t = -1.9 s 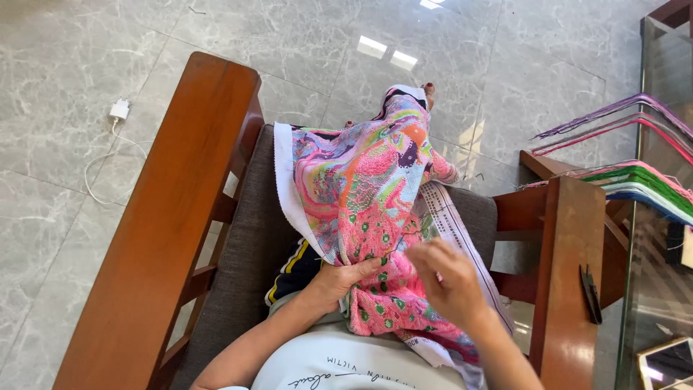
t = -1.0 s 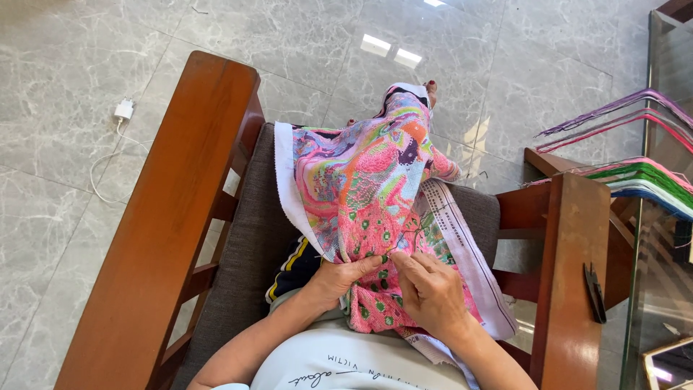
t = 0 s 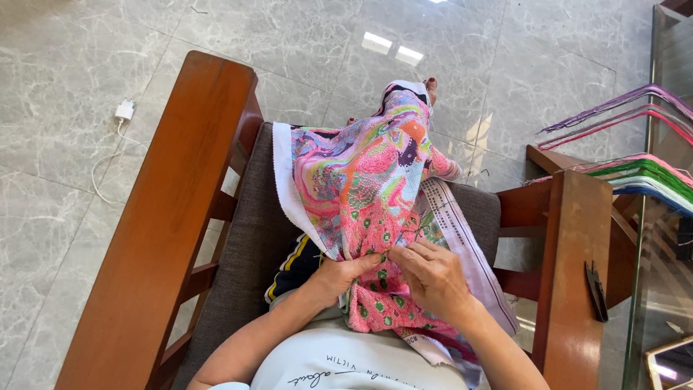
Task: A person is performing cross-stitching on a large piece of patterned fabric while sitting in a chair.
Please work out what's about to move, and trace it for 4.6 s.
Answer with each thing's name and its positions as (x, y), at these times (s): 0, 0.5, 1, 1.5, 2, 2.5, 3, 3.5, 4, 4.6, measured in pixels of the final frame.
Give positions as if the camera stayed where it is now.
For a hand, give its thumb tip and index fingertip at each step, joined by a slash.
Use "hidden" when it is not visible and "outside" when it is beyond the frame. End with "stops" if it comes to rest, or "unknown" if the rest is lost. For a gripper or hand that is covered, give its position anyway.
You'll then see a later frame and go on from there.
needle with green thread: (388, 253) (388, 256) (390, 270) (390, 266) (390, 262) (390, 257) (391, 258) (390, 254) (391, 256) (377, 260)
left hand: (379, 256)/(377, 227) (387, 261)/(383, 234) (385, 265)/(382, 238) (384, 255)/(379, 230) (384, 266)/(384, 236) (381, 262)/(382, 238) (382, 264)/(383, 237) (378, 255)/(381, 230) (380, 256)/(377, 223) (387, 271)/(385, 247)
right hand: (402, 257)/(391, 254) (397, 255)/(394, 257) (418, 307)/(402, 299) unknown

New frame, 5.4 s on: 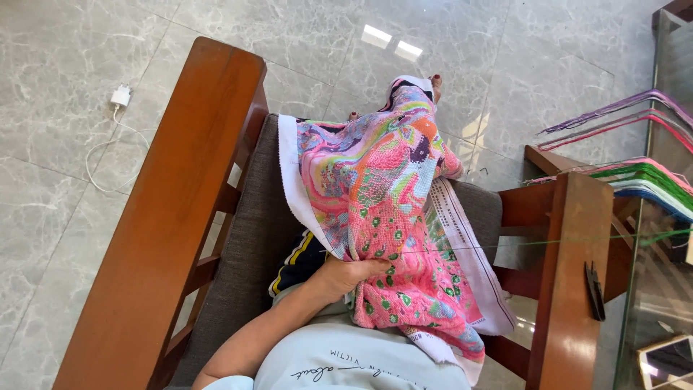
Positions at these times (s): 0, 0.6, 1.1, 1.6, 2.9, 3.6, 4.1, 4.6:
needle with green thread: (405, 248) (417, 237) (402, 258) (401, 259) (397, 260) (390, 267) hidden hidden

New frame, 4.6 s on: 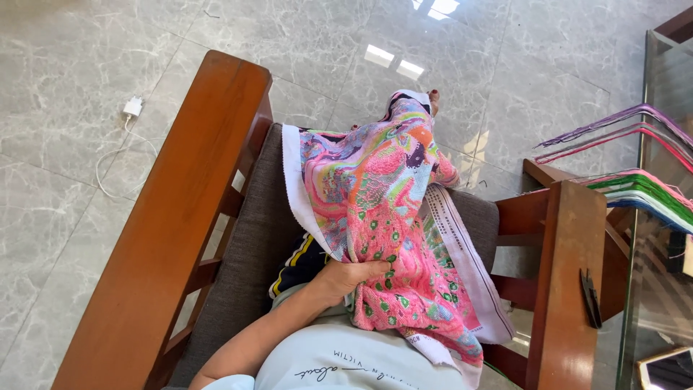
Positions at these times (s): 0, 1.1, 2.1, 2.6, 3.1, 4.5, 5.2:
needle with green thread: hidden (395, 261) (393, 259) (393, 258) (398, 262) (539, 214) (397, 265)
right hand: (630, 385)/(606, 373) (409, 267)/(396, 258) (402, 259)/(396, 255) (403, 256)/(393, 258) (402, 259)/(403, 259) (597, 78)/(572, 112) (407, 272)/(400, 266)

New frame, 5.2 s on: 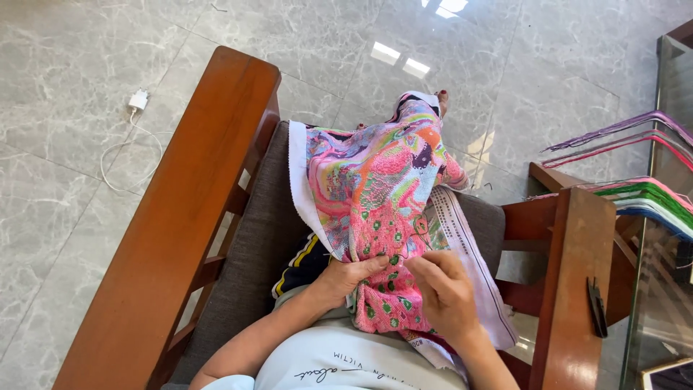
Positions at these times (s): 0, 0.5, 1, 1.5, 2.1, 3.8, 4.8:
needle with green thread: (404, 262) (400, 258) (401, 256) (399, 255) (401, 257) (418, 261) (400, 258)
right hand: (414, 270)/(407, 263) (411, 264)/(404, 256) (411, 262)/(405, 259) (407, 256)/(402, 255) (405, 256)/(405, 258) (433, 271)/(426, 264) (410, 260)/(404, 254)

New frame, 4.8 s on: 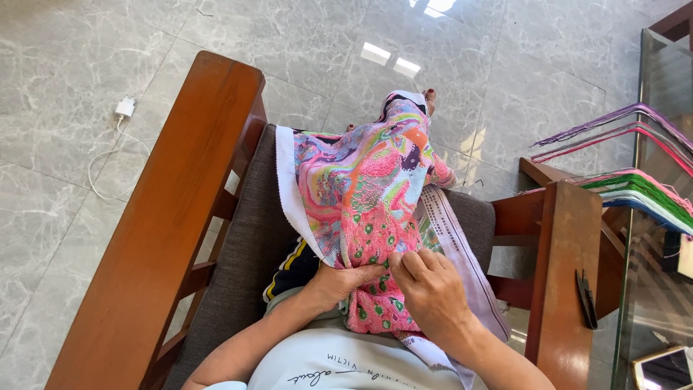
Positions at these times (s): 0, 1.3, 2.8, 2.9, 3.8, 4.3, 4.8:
needle with green thread: (390, 259) (397, 247) (533, 342) (540, 347) (391, 257) stops

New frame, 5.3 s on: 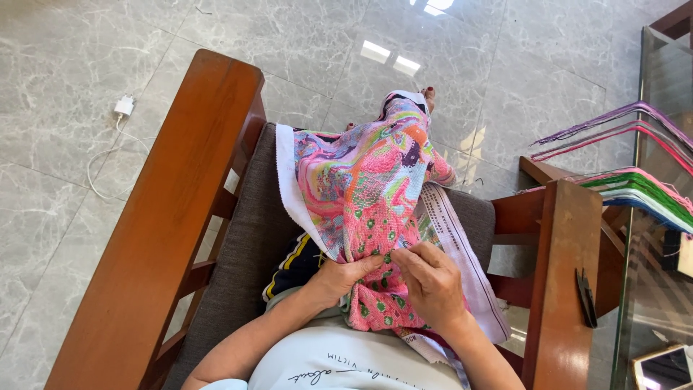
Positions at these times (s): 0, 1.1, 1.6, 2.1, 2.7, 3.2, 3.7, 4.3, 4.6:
needle with green thread: (390, 255) (378, 279) hidden hidden (390, 260) (390, 260) (389, 256) stops
left hand: (382, 257)/(382, 229) (385, 271)/(384, 255) (384, 268)/(383, 244) (387, 268)/(384, 235) (383, 270)/(388, 248) (385, 270)/(387, 248) (380, 260)/(381, 234) stops
right hand: (401, 259)/(395, 252) (397, 292)/(390, 298) unknown

